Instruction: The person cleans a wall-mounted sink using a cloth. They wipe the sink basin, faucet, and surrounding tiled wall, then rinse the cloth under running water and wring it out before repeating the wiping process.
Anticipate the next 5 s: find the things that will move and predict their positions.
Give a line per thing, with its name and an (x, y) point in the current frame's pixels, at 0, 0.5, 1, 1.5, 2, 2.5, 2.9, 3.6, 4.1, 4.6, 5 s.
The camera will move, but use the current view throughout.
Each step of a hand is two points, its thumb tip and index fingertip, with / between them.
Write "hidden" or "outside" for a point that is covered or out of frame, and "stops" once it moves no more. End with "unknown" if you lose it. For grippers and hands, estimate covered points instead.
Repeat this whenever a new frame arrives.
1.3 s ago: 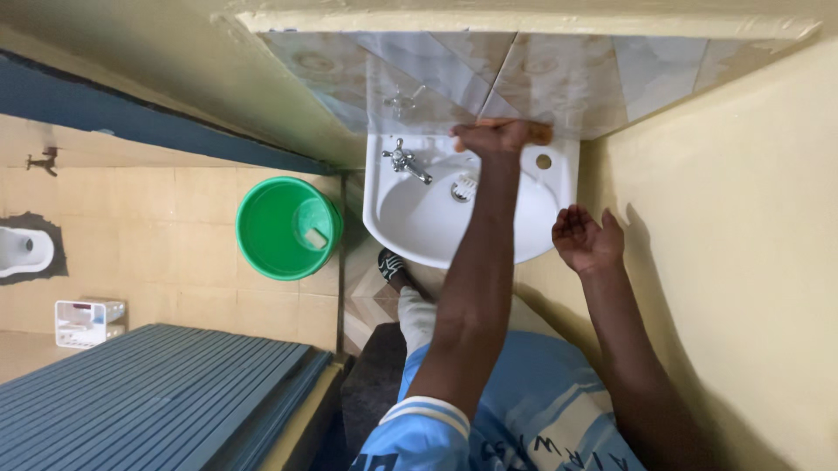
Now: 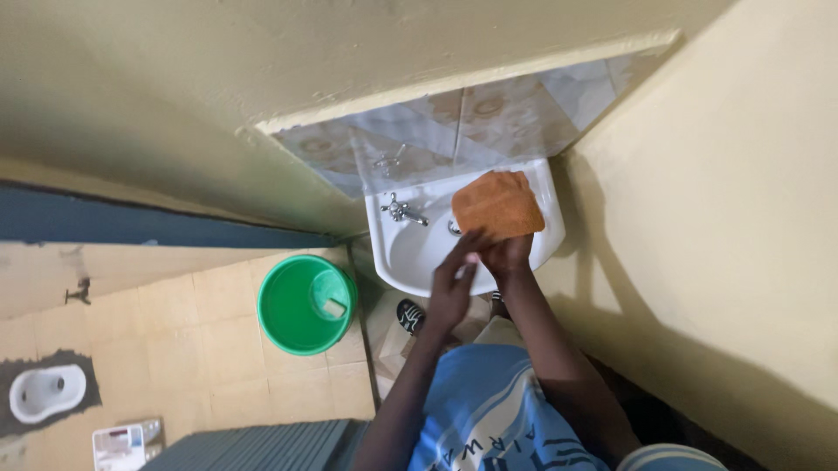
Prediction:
orange cloth: (498, 205) (490, 121) (416, 122) (597, 60) (502, 147) (406, 180) (350, 171) (440, 161) (435, 183) (537, 148) (434, 158)
left hand: (474, 256)/(482, 238) (386, 269)/(400, 263) (361, 265)/(377, 257) (373, 261)/(386, 253) (366, 276)/(379, 268) (352, 292)/(367, 283) (337, 298)/(353, 288) (353, 286)/(370, 276) (365, 276)/(379, 264) (373, 272)/(387, 260) (359, 277)/(374, 265)
right hand: (527, 195)/(500, 180) (465, 120)/(508, 125) (397, 147)/(410, 116) (557, 47)/(620, 39) (507, 141)/(500, 128) (405, 153)/(383, 131) (379, 151)/(339, 136) (434, 143)/(412, 115) (494, 173)/(454, 180) (570, 138)/(543, 107) (455, 166)/(435, 139)

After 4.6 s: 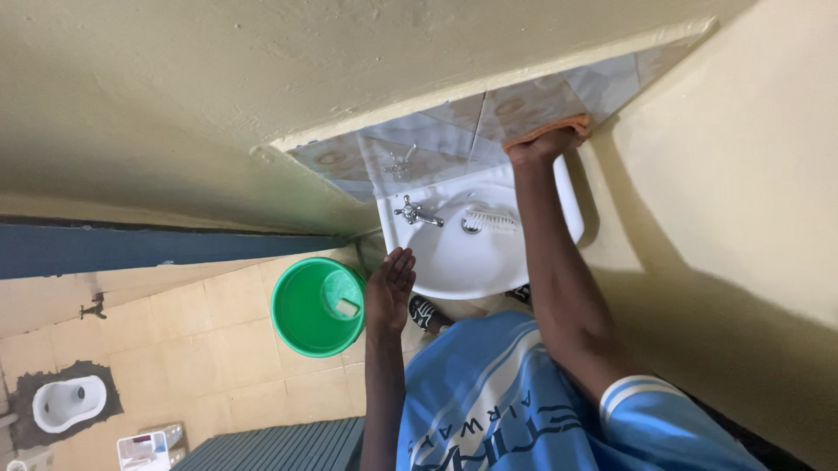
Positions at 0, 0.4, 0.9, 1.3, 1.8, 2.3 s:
orange cloth: (547, 128) (443, 144) (383, 185) (472, 164) (512, 133) (532, 168)
left hand: (386, 262)/(399, 249) (372, 267)/(387, 255) (341, 295)/(357, 281) (349, 307)/(364, 292) (402, 286)/(416, 274) (431, 260)/(444, 246)
right hand: (582, 116)/(553, 85) (464, 151)/(442, 124) (433, 173)/(389, 154) (524, 157)/(479, 140) (547, 109)/(525, 88) (606, 180)/(558, 142)

